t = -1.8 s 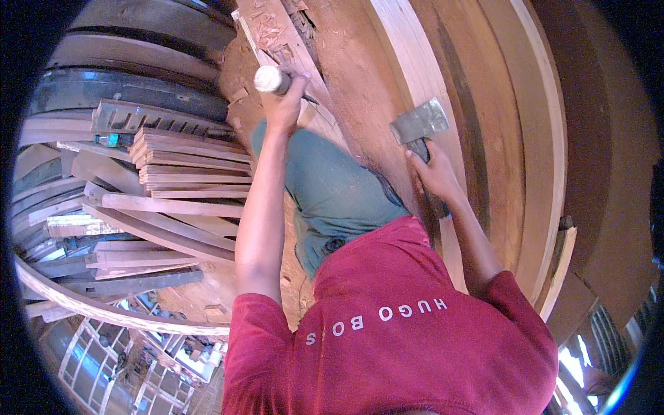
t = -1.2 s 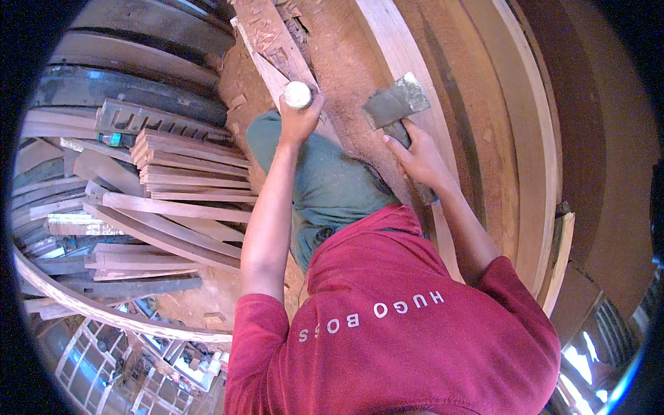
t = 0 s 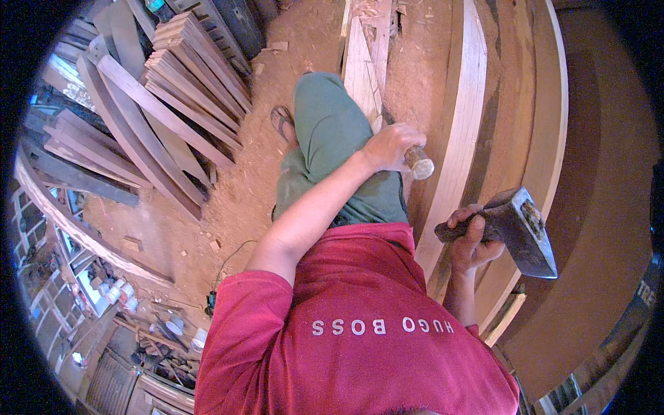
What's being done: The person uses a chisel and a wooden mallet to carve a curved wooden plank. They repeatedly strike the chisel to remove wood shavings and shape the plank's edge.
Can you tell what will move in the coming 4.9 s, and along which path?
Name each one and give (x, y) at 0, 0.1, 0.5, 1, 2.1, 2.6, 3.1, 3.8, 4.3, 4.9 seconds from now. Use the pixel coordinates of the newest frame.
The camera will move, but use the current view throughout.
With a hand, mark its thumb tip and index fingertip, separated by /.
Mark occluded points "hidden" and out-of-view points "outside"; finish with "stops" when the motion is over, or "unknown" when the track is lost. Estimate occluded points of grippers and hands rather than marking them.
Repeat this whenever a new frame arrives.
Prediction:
chisel with wooden handle: (405, 145) (405, 145) (404, 147) (402, 143) (367, 59) (385, 96) (379, 100) (400, 125) stops
short-handled steel hatchet: (508, 228) (504, 227) (500, 270) (454, 250) (459, 198) (449, 193) (441, 194) (471, 201) (457, 229) (454, 231)
left hand: (411, 164)/(418, 148) (410, 164)/(417, 148) (409, 162)/(415, 147) (409, 158)/(413, 143) (377, 45)/(373, 49) (400, 99)/(399, 98) (392, 103)/(391, 102) (416, 137)/(412, 123) (413, 136)/(411, 123) (408, 131)/(407, 120)
right hand: (478, 217)/(481, 210) (470, 215)/(472, 210) (465, 248)/(470, 234) (421, 214)/(430, 202) (442, 203)/(447, 192) (433, 198)/(440, 184) (427, 199)/(435, 185) (444, 199)/(444, 190) (433, 198)/(429, 187) (422, 183)/(426, 176)

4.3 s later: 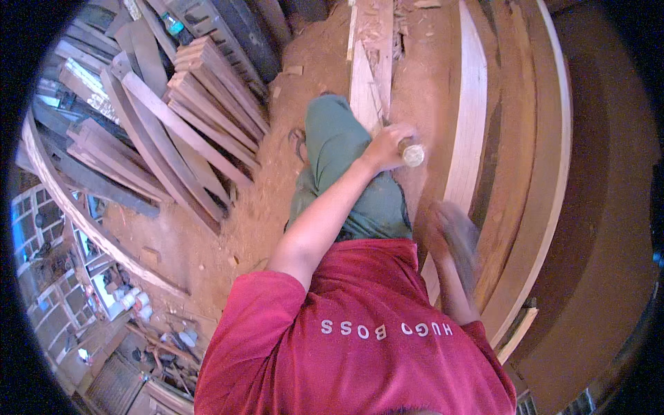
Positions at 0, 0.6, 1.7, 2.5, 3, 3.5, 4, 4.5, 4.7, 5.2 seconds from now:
chisel with wooden handle: (400, 142) (399, 140) (377, 120) (384, 139) (389, 137) (376, 87) (358, 56) (379, 104) (369, 83) (384, 97)
short-handled steel hatchet: (456, 239) (455, 242) (447, 193) (404, 194) (385, 188) (422, 190) (437, 191) (431, 172) (435, 175) (430, 187)
left hand: (414, 152)/(411, 140) (410, 147)/(408, 137) (392, 123)/(389, 124) (395, 144)/(393, 141) (399, 141)/(395, 138) (388, 80)/(382, 78) (357, 45)/(351, 51) (386, 98)/(384, 98) (369, 70)/(363, 75) (405, 97)/(394, 94)
right hand: (431, 209)/(429, 199) (421, 196)/(427, 189) (430, 199)/(435, 187) (399, 215)/(415, 198) (393, 203)/(409, 189) (415, 204)/(424, 194) (426, 202)/(429, 208) (420, 183)/(423, 187) (423, 183)/(426, 190) (421, 196)/(423, 199)

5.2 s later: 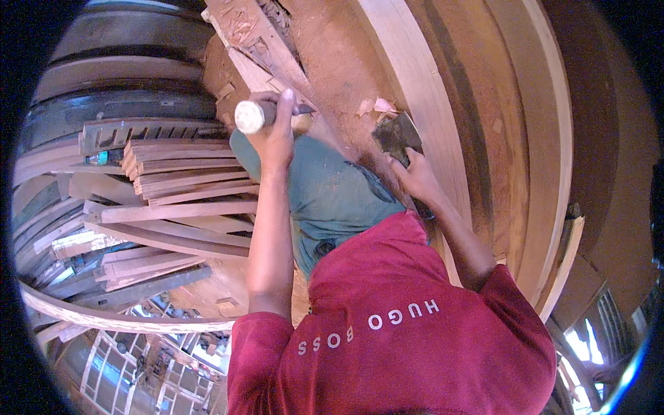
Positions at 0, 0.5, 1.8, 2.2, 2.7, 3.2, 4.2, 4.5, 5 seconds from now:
chisel with wooden handle: (271, 112) (298, 111) (325, 124) (322, 125) (324, 124) (324, 118) (248, 130) (261, 124) (272, 118)
short-handled steel hatchet: (398, 142) (403, 139) (411, 146) (433, 158) (456, 232) (379, 162) (207, 156) (387, 103) (403, 118)
left hand: (291, 94)/(280, 99) (323, 106)/(309, 98) (354, 134)/(340, 117) (352, 135)/(337, 121) (346, 133)/(335, 119) (346, 129)/(337, 113) (239, 135)/(236, 133) (281, 113)/(275, 117) (289, 107)/(284, 111)
right hand: (392, 160)/(399, 158) (395, 159)/(402, 166) (395, 165)/(401, 173) (406, 177)/(413, 178) (382, 206)/(387, 198) (373, 186)/(378, 169) (217, 179)/(217, 150) (351, 134)/(357, 129) (379, 146)/(389, 138)

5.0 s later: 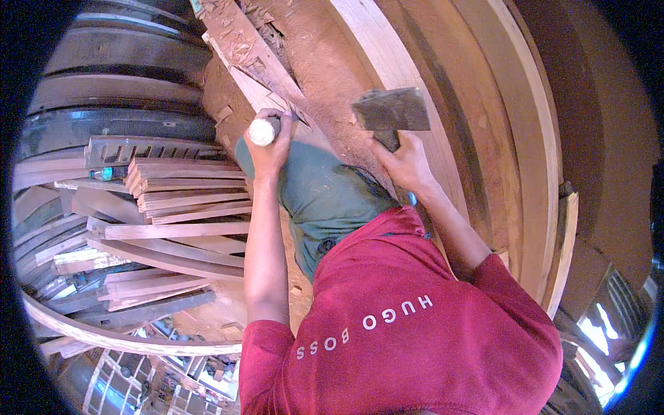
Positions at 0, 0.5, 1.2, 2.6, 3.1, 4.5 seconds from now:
chisel with wooden handle: (273, 124) (282, 124) (285, 126) (223, 146) (255, 132) (282, 129)
short-handled steel hatchet: (390, 116) (279, 154) (389, 133) (321, 78) (384, 60) (312, 155)
long wedge-shaped wood chip: hidden hidden hidden (305, 106) (353, 76) (355, 72)
left hand: (288, 114)/(283, 118) (297, 116)/(291, 117) (300, 118)/(295, 116) (210, 146)/(210, 146) (264, 120)/(262, 122) (290, 123)/(284, 111)
right hand: (370, 142)/(379, 136) (317, 172)/(311, 142) (370, 155)/(379, 138) (305, 103)/(322, 90) (357, 77)/(373, 72) (330, 169)/(326, 148)

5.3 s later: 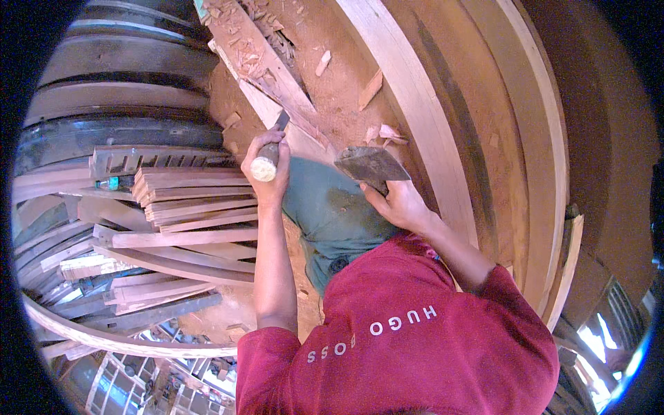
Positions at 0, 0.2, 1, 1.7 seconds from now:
chisel with wooden handle: (272, 147) (275, 151) (293, 157) (253, 160)
short-handled steel hatchet: (371, 169) (371, 174) (345, 240) (344, 205)
left hand: (282, 141)/(280, 137) (287, 146)/(284, 140) (309, 153)/(299, 145) (243, 161)/(243, 158)
right hand: (366, 188)/(367, 174) (365, 191)/(367, 178) (348, 215)/(337, 196) (356, 214)/(349, 192)

